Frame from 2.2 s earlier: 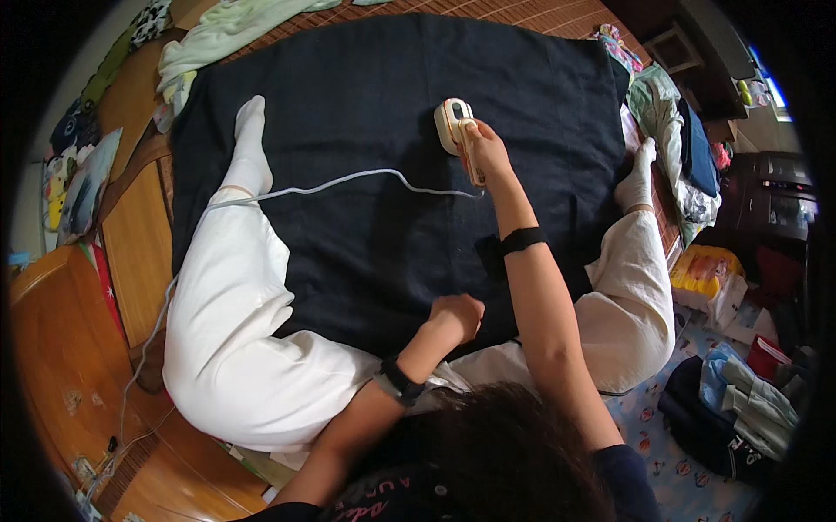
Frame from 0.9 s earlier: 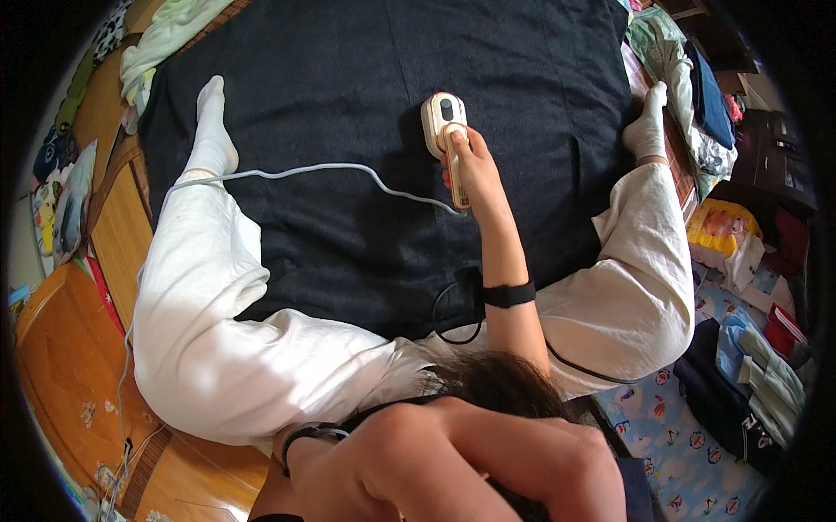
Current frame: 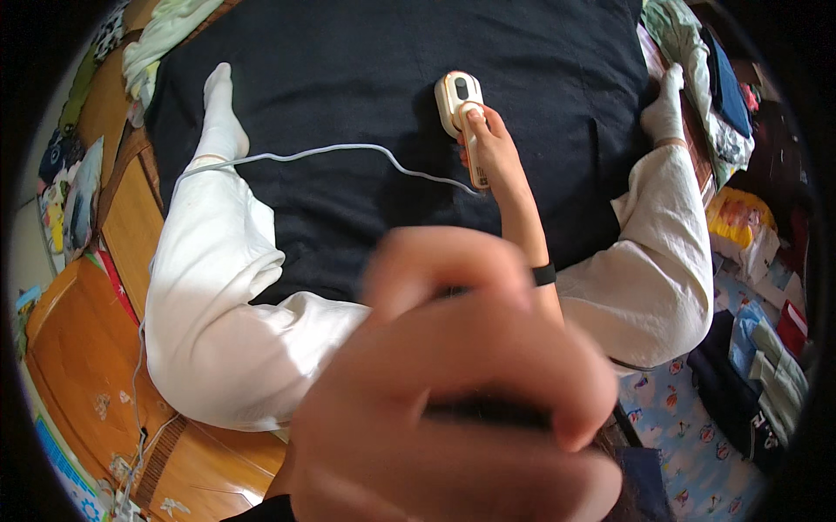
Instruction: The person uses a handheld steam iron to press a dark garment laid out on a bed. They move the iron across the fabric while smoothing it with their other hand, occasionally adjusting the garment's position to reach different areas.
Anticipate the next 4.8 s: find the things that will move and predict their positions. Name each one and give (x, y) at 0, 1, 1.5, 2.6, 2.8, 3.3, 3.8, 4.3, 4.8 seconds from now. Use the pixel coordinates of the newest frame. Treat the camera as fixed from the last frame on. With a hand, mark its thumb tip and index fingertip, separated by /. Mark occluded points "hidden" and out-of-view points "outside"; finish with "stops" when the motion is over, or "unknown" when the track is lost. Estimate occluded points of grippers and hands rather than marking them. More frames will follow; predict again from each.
cream handheld steam iron: (466, 117) (463, 114) (458, 116) (493, 59) (487, 29) (527, 132) (518, 74) (507, 29) (514, 39)
left hand: (562, 509)/(563, 478) (348, 354)/(385, 313) unknown
right hand: (471, 107)/(465, 108) (466, 106)/(463, 102) (460, 111)/(453, 106) (505, 46)/(497, 50) (497, 13)/(490, 20) (543, 119)/(528, 123) (535, 62)/(523, 67) (517, 11)/(513, 18) (539, 16)/(512, 36)

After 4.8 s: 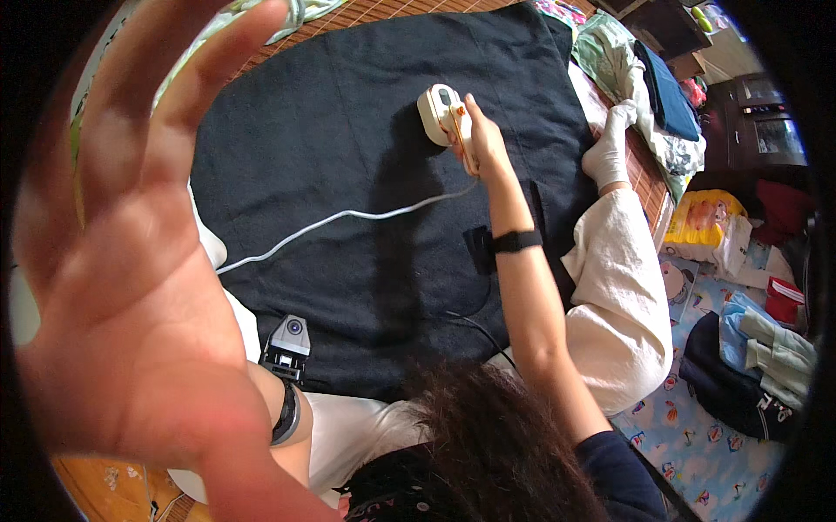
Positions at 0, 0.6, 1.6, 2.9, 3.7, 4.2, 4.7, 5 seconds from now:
cream handheld steam iron: (449, 123) (485, 187) (492, 170) (511, 140) (496, 131) (478, 86) (511, 187) (507, 160)
right hand: (470, 93)/(448, 120) (509, 167)/(485, 183) (505, 155)/(495, 155) (530, 125)/(508, 129) (510, 113)/(500, 119) (493, 64)/(482, 76) (532, 176)/(514, 180) (525, 146)/(508, 150)

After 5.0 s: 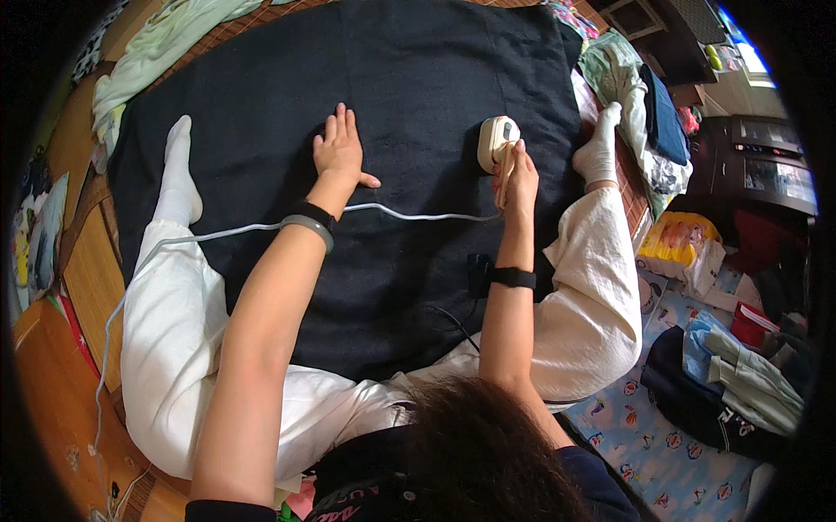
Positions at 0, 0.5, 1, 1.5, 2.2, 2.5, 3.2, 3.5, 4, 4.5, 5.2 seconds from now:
cream handheld steam iron: (500, 151) (438, 174) (400, 159) (392, 116) (407, 150) (402, 144) (395, 134) (392, 113) (389, 126) stops
left hand: (373, 186)/(348, 109) (365, 198)/(338, 119) (357, 209)/(337, 126) stops
right hand: (521, 140)/(503, 142) (458, 163)/(445, 164) (408, 150)/(403, 153) (399, 100)/(396, 106) (400, 156)/(423, 136) (399, 146)/(414, 125) (394, 136)/(415, 111) (387, 132)/(408, 108) stops

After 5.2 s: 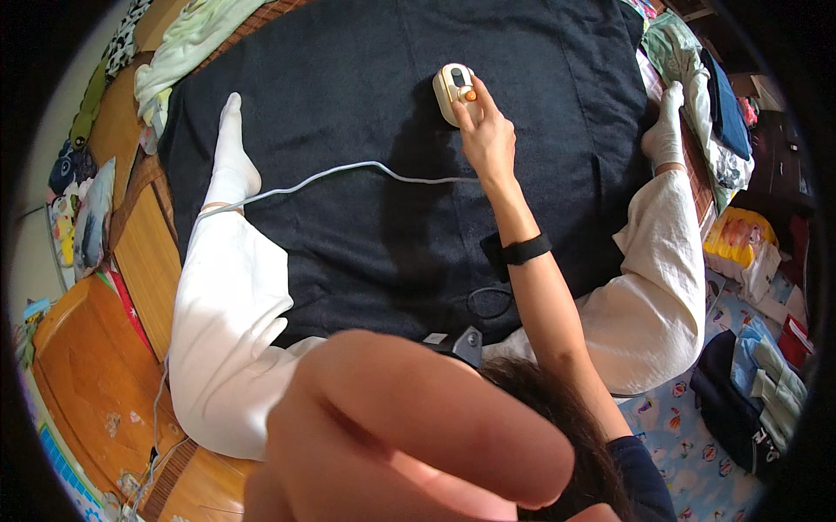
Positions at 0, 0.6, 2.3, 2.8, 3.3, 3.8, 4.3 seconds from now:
cream handheld steam iron: (458, 98) (458, 97) outside outside hidden outside outside
left hand: outside (622, 521)/(605, 520) unknown

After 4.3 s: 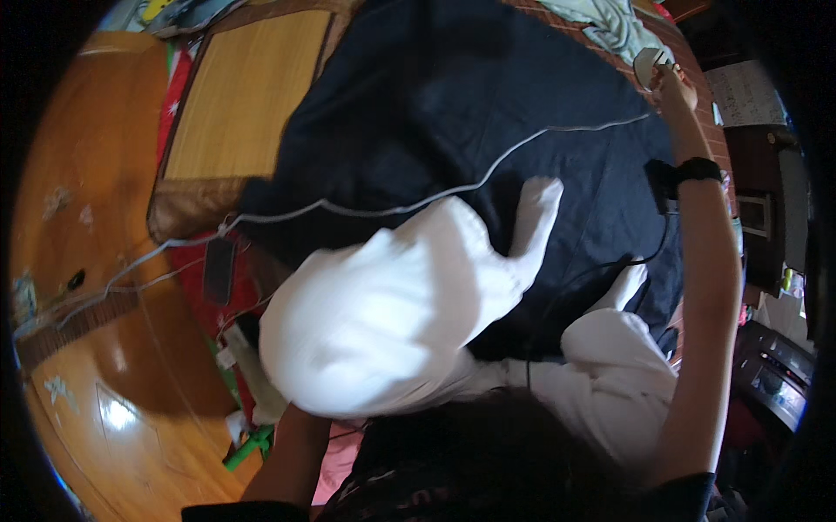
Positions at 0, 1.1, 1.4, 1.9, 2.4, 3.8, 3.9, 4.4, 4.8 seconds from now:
cream handheld steam iron: (656, 74) (641, 151) (620, 168) (621, 156) (626, 122) (624, 105) (627, 98) (650, 161) (635, 174)
left hand: (340, 311)/(309, 289) (320, 313)/(298, 304) (482, 206)/(459, 222) (589, 103)/(596, 90) (581, 107)/(587, 81) (566, 128)/(585, 80) stops
right hand: (657, 61)/(665, 70) (645, 157)/(646, 148) (623, 170)/(619, 167) (622, 155)/(615, 149) (629, 116)/(620, 114) (628, 98)/(620, 97) (633, 88)/(624, 87) (660, 162)/(646, 156) (639, 177)/(630, 170)

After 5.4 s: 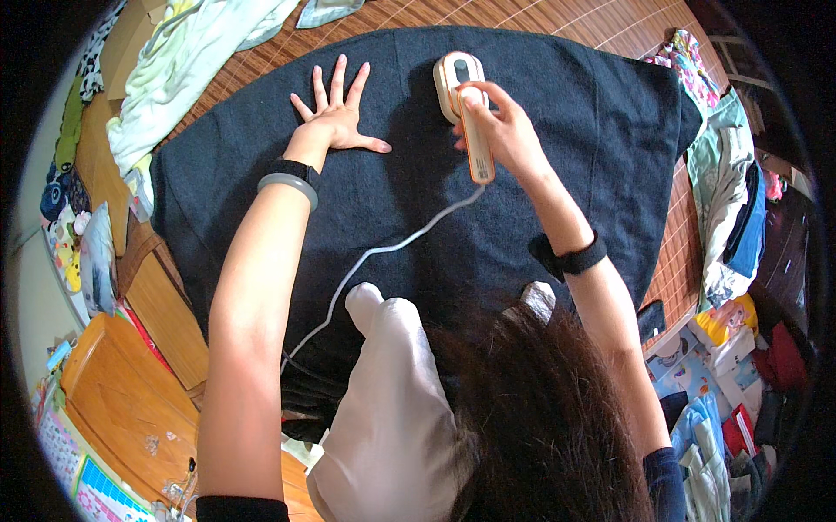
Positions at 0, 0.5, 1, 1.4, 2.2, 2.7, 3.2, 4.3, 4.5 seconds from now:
cream handheld steam iron: (468, 103) (465, 65) (510, 180) (502, 114) (567, 131) (548, 182) (529, 143) (496, 160) (496, 160)
large dark garment: (402, 196) (402, 196) (402, 196) (402, 196) (402, 196) (402, 196) (402, 196) (424, 198) (425, 199)
right hand: (464, 96)/(458, 89) (469, 47)/(463, 41) (515, 182)/(504, 170) (506, 105)/(499, 100) (598, 133)/(578, 113) (560, 183)/(548, 178) (540, 138)/(533, 139) (562, 196)/(571, 190) (590, 165)/(618, 151)

